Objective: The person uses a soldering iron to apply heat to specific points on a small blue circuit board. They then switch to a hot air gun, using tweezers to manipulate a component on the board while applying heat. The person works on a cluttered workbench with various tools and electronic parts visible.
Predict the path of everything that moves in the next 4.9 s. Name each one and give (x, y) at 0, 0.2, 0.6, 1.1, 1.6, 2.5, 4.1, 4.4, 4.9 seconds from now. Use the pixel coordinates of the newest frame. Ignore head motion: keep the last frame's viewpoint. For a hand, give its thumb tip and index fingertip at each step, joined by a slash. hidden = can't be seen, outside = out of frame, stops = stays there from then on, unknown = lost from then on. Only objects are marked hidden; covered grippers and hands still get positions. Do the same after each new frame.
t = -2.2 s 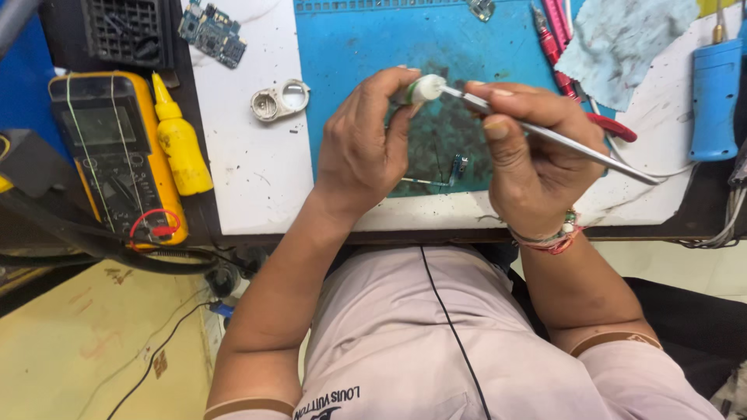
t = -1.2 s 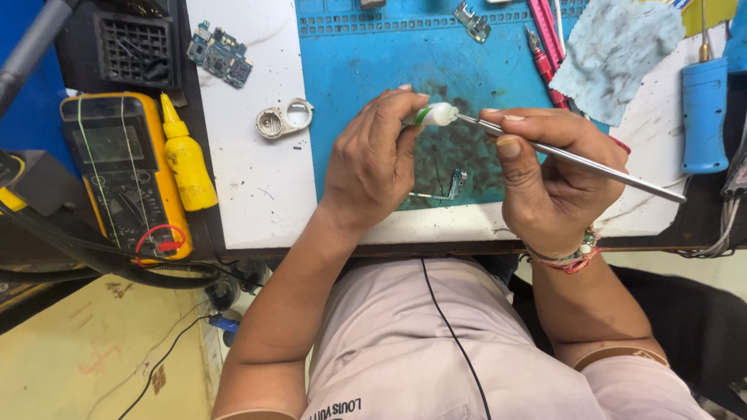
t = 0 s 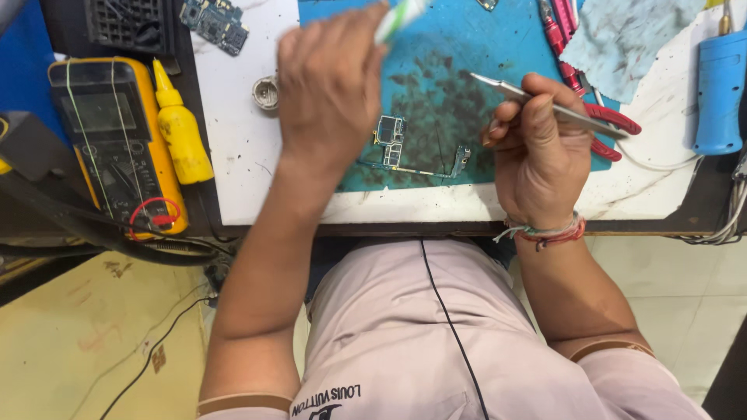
white flux syringe with green label: (399, 18) (331, 8) stops
metal tweezers: (549, 106) (508, 151) (471, 172) (445, 174) (436, 186) (508, 88) stops
blue circuit board with long thin arm: (392, 145) (392, 145) (392, 142) (394, 140) (395, 141) (396, 124) (407, 126) stops
dark grey soldering iron: (7, 12) (7, 12) (7, 12) (7, 12) (7, 12) (7, 12) hidden hidden (573, 106)
left hand: (377, 51)/(376, 9) (380, 116)/(370, 60) (402, 173)/(372, 115) (406, 178)/(373, 121) (408, 178)/(375, 123) (417, 162)/(365, 105) unknown
right hand: (542, 108)/(527, 90) (498, 148)/(487, 127) (444, 155)/(449, 144) (429, 161)/(426, 146) (421, 168)/(417, 152) (511, 125)/(525, 103) (448, 164)/(456, 154) (453, 176)/(460, 168) (547, 131)/(563, 83)

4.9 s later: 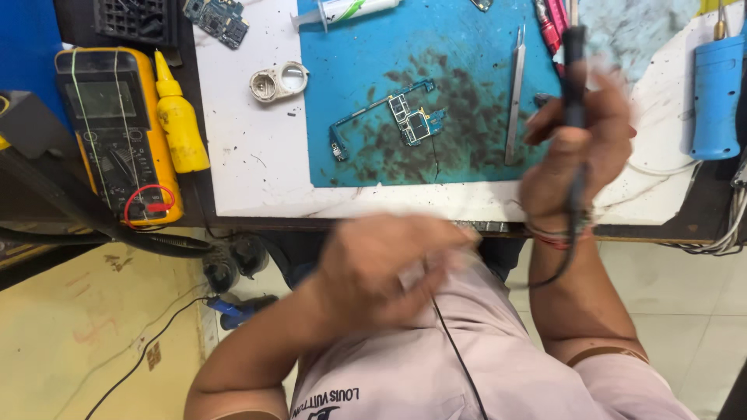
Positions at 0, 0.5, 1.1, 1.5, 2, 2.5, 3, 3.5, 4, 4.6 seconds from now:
blue circuit board with long thin arm: (411, 119) (404, 106) stops
dark grey soldering iron: (574, 99) (482, 193) (474, 195) stops
left hand: (446, 246)/(456, 217) (396, 153)/(398, 131) stops
right hand: (548, 124)/(566, 77) (451, 170)/(458, 156) (437, 167)/(449, 161) (438, 167)/(449, 162) (437, 167)/(449, 164) (438, 169)/(452, 167) stops

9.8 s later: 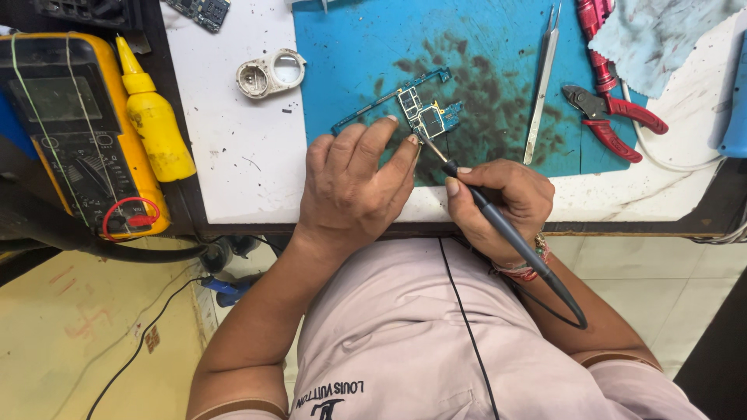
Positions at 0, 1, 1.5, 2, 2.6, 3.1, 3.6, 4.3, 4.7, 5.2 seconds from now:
blue circuit board with long thin arm: (421, 113) (419, 113) (420, 114) (419, 114) (419, 113) (418, 112) (421, 113) (415, 136) (420, 131) (440, 143)
dark grey soldering iron: (489, 210) (487, 210) (489, 211) (488, 211) (489, 213) (488, 213) (504, 187) (485, 186) (487, 179) (477, 175)
left hand: (410, 162)/(409, 137) (409, 161)/(410, 136) (409, 162)/(410, 137) (408, 161)/(411, 139) (408, 162)/(411, 140) (408, 161)/(410, 140) (411, 164)/(400, 148) (398, 164)/(395, 140) (388, 168)/(401, 111) (410, 203)/(416, 160)
right hand: (450, 178)/(466, 176) (450, 178)/(466, 178) (451, 178)/(466, 178) (452, 179)/(468, 180) (453, 180)/(470, 181) (452, 180)/(468, 183) (473, 161)/(486, 126) (433, 178)/(465, 123) (458, 153)/(482, 113) (441, 157)/(464, 118)

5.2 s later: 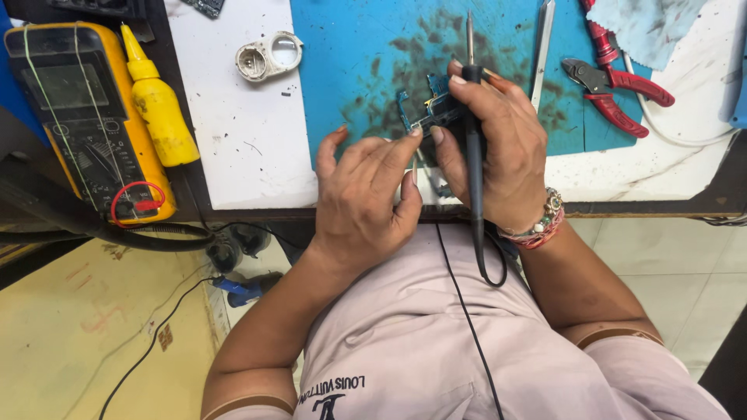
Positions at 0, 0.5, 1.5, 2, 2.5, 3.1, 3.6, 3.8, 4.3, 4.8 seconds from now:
dark grey soldering iron: (474, 140) (493, 165) (483, 177) stops
left hand: (409, 175)/(413, 128) (390, 146)/(392, 118) (392, 144)/(397, 113) stops
right hand: (438, 125)/(459, 81) (464, 146)/(467, 124) (440, 153)/(456, 144) stops

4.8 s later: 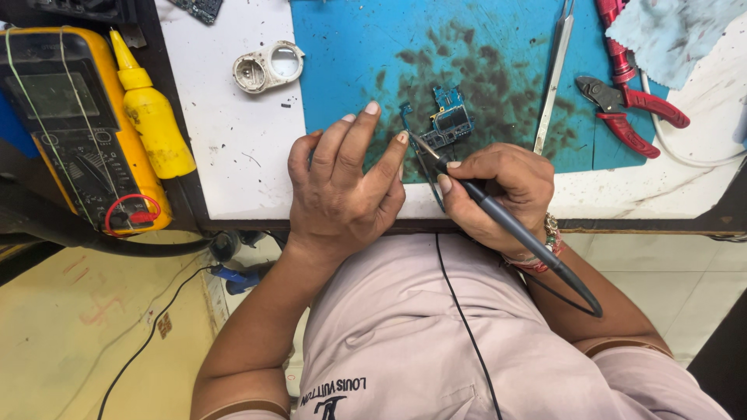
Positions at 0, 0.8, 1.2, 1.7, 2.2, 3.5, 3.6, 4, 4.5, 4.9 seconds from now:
dark grey soldering iron: (490, 205) (509, 215) (501, 214) (496, 219) (491, 220) (490, 221) stops
left hand: (397, 165)/(400, 136) (399, 171)/(408, 151) stops
right hand: (445, 176)/(460, 169) (463, 182)/(478, 179) (455, 183)/(472, 180) (453, 186)/(468, 183) (452, 187)/(465, 185) stops

